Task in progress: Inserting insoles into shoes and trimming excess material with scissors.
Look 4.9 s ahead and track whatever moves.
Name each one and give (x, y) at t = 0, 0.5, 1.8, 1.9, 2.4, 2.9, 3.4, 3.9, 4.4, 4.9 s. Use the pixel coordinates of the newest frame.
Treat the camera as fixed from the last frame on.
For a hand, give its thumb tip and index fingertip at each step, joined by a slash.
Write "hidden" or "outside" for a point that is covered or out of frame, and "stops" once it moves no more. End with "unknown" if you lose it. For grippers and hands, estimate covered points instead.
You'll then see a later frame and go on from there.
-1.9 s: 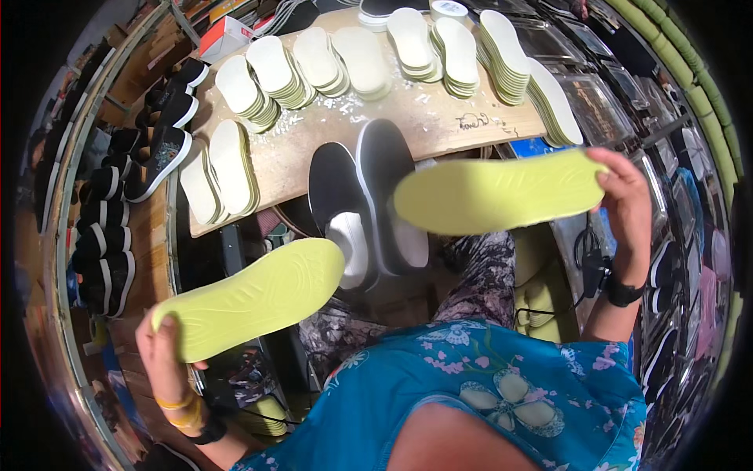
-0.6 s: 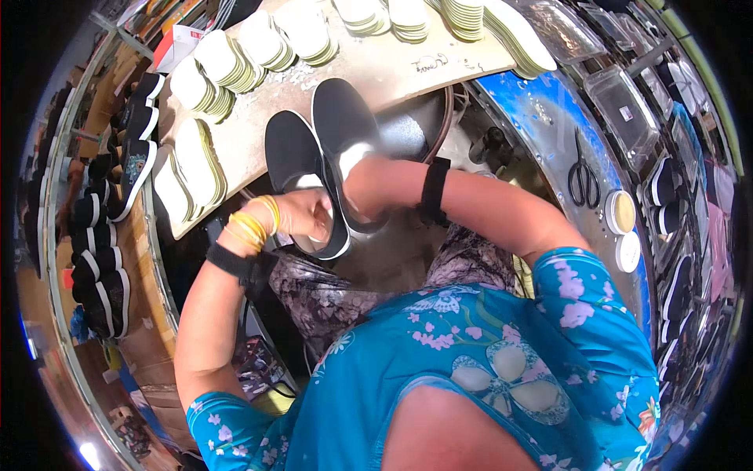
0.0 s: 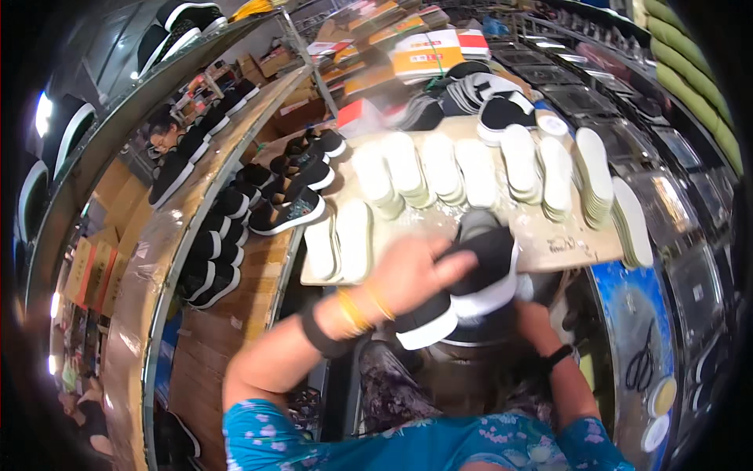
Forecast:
pair of black slip-on shoes: (465, 288) (307, 73) hidden hidden hidden hidden hidden hidden hidden hidden
pair of black slip-on shoes: hidden hidden hidden hidden (712, 335) (714, 311) (436, 289) (438, 296) (427, 295) (414, 344)
black scissors: (641, 360) (641, 360) (641, 360) (641, 360) (641, 360) (641, 360) (641, 360) (640, 350) (657, 344) (504, 329)
left hand: (465, 264)/(441, 265) (315, 54)/(293, 57) (545, 161)/(555, 160) (546, 227)/(553, 227) (468, 338)/(468, 324) (418, 331)/(418, 315) (411, 287)/(415, 284) (408, 293)/(398, 305) (413, 304)/(400, 311) (381, 353)/(389, 337)
right hand: (517, 312)/(518, 312) (510, 352)/(518, 355) (486, 314)/(480, 316) (498, 306)/(492, 302) unknown

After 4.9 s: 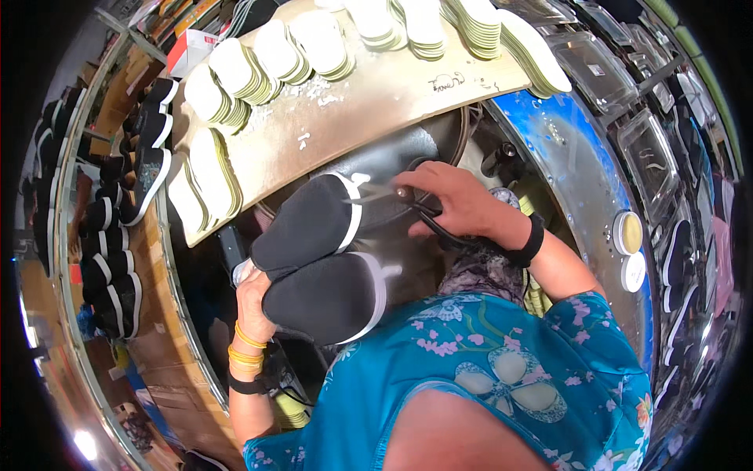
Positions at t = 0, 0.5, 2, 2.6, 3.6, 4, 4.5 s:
pair of black slip-on shoes: (318, 259) (314, 237) (285, 226) (182, 357) (179, 414) (179, 429) (179, 429)
black scissors: (412, 200) (446, 231) (367, 249) (348, 231) hidden hidden hidden
left hand: (288, 287)/(287, 264) (287, 262)/(287, 239) (297, 244)/(325, 233) (172, 383)/(177, 386) (432, 215)/(420, 194) (433, 206)/(423, 195) (442, 196)/(430, 179)
right hand: (414, 232)/(401, 181) (444, 260)/(432, 216) (395, 266)/(376, 231) (359, 249)/(351, 223) (678, 241)/(690, 223) unknown

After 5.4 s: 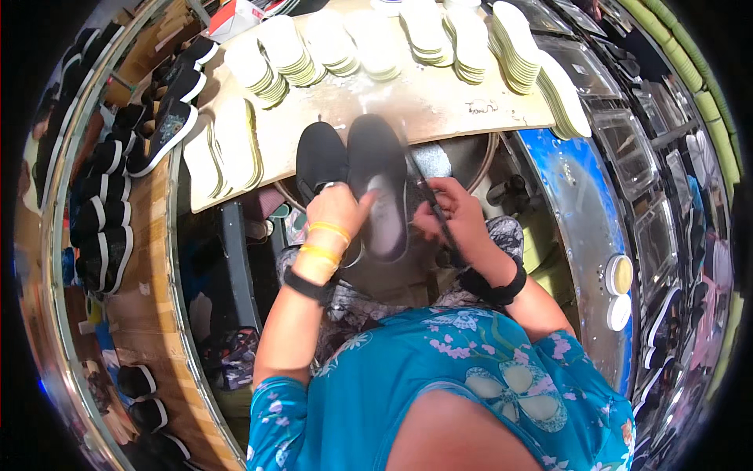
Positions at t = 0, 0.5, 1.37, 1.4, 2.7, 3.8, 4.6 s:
pair of black slip-on shoes: (353, 183) (307, 229) (332, 219) (329, 214) (300, 206) (244, 237) hidden
black scissors: (432, 203) (437, 206) (449, 234) (449, 232) (403, 246) (339, 254) (360, 245)
left hand: (362, 191)/(341, 201) (291, 248)/(296, 230) (301, 235)/(304, 212) (301, 233)/(302, 211) (310, 204)/(330, 189) (252, 246)/(271, 228) (146, 358)/(147, 364)
right hand: (417, 220)/(420, 187) (429, 235)/(428, 192) (446, 260)/(445, 227) (446, 258)/(446, 227) (406, 269)/(393, 238) (353, 279)/(336, 246) (367, 268)/(363, 237)

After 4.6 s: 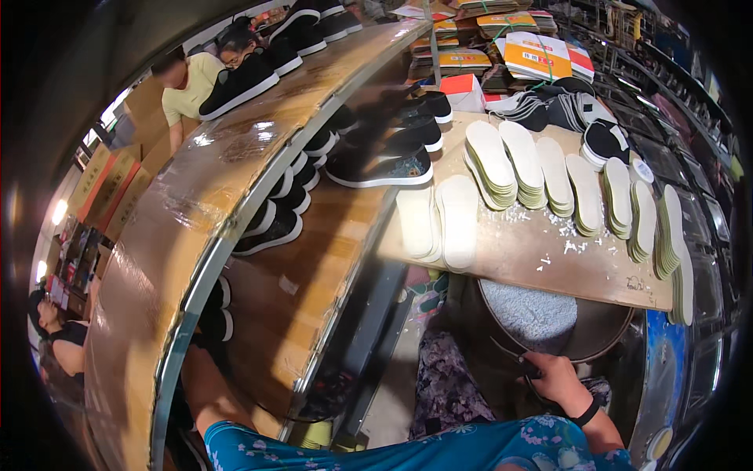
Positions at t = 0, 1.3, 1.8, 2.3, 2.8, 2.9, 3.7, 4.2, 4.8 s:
pair of black shoes with tan accents: hidden hidden hidden (654, 393) (540, 304) (545, 307) (483, 325) (502, 341) (496, 330)
black scissors: (524, 363) hidden hidden (638, 428) (541, 373) (562, 363) (621, 353) (628, 353) (636, 348)
left hand: (216, 324)/(211, 328) (563, 355)/(562, 339) (572, 362)/(564, 354) (586, 353)/(584, 337) (512, 309)/(496, 297) (511, 307)/(493, 309) (485, 328)/(496, 318) (501, 348)/(511, 341) (497, 348)/(505, 348)

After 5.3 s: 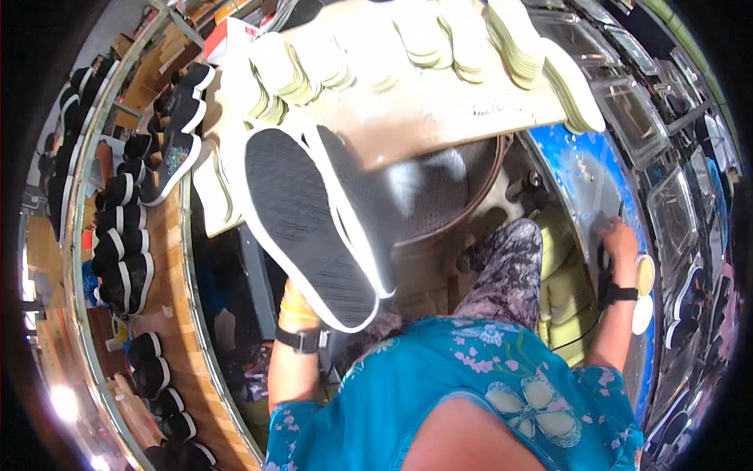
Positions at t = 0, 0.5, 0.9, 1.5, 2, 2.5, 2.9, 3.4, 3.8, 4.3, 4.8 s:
pair of black shoes with tan accents: (320, 221) (374, 191) (368, 197) (370, 190) (370, 190) (370, 190) (370, 190) (370, 190) (370, 190) (370, 190) (376, 194)
black scissors: (609, 230) (613, 245) stops
green and white insole: hidden hidden (204, 192) (205, 169) (212, 181) (187, 168) (286, 273) (367, 269) (368, 263) (358, 220) (353, 215)
green and white insole: hidden hidden (241, 167) (241, 167) (239, 160) (275, 98) (498, 201) (415, 233) (412, 226) (416, 217) (408, 201)
left hand: (304, 249)/(331, 234) (367, 255)/(363, 222) (240, 221)/(229, 207) (228, 184)/(219, 177) (231, 206)/(226, 194) (176, 200)/(181, 193) (235, 282)/(241, 284) (375, 337)/(383, 304) (378, 333)/(382, 300) (359, 245)/(364, 228) (365, 266)/(363, 245)
right hand: (600, 230)/(610, 218) (429, 209)/(434, 174) (387, 164)/(370, 137) (278, 171)/(272, 162) (263, 212)/(261, 206) (364, 83)/(334, 71) (588, 188)/(576, 175) (429, 292)/(413, 277) (442, 279)/(435, 269) (442, 244)/(438, 239) (426, 240)/(427, 239)

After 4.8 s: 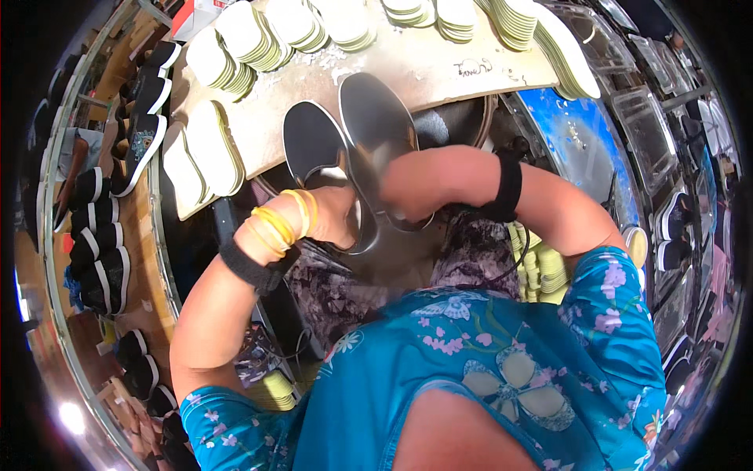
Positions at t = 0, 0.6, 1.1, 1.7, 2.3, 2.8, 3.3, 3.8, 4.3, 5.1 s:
pair of black shoes with tan accents: (353, 159) (355, 166) (217, 94) (144, 79) hidden hidden hidden hidden hidden hidden
pair of black shoes with tan accents: hidden hidden hidden hidden (687, 186) (679, 187) (667, 76) (333, 170) (340, 174) (366, 154)
black scissors: (606, 214) (606, 214) (606, 214) (606, 214) (606, 214) (606, 214) (606, 214) (606, 214) (598, 215) (534, 147)
left hand: (345, 238)/(342, 215) (407, 252)/(388, 210) (219, 129)/(191, 148) (113, 95)/(108, 93) (411, 197)/(406, 174) (412, 210)/(398, 195) (390, 151)/(385, 134) (300, 183)/(283, 178) (290, 188)/(271, 179) (368, 156)/(338, 165)
right hand: (410, 207)/(411, 205) (422, 144)/(419, 140) (416, 167)/(417, 163) (427, 193)/(436, 189) (514, 138)/(517, 127) (661, 182)/(667, 184) (649, 138)/(650, 150) (395, 233)/(378, 207) (602, 214)/(611, 214) (542, 145)/(528, 134)

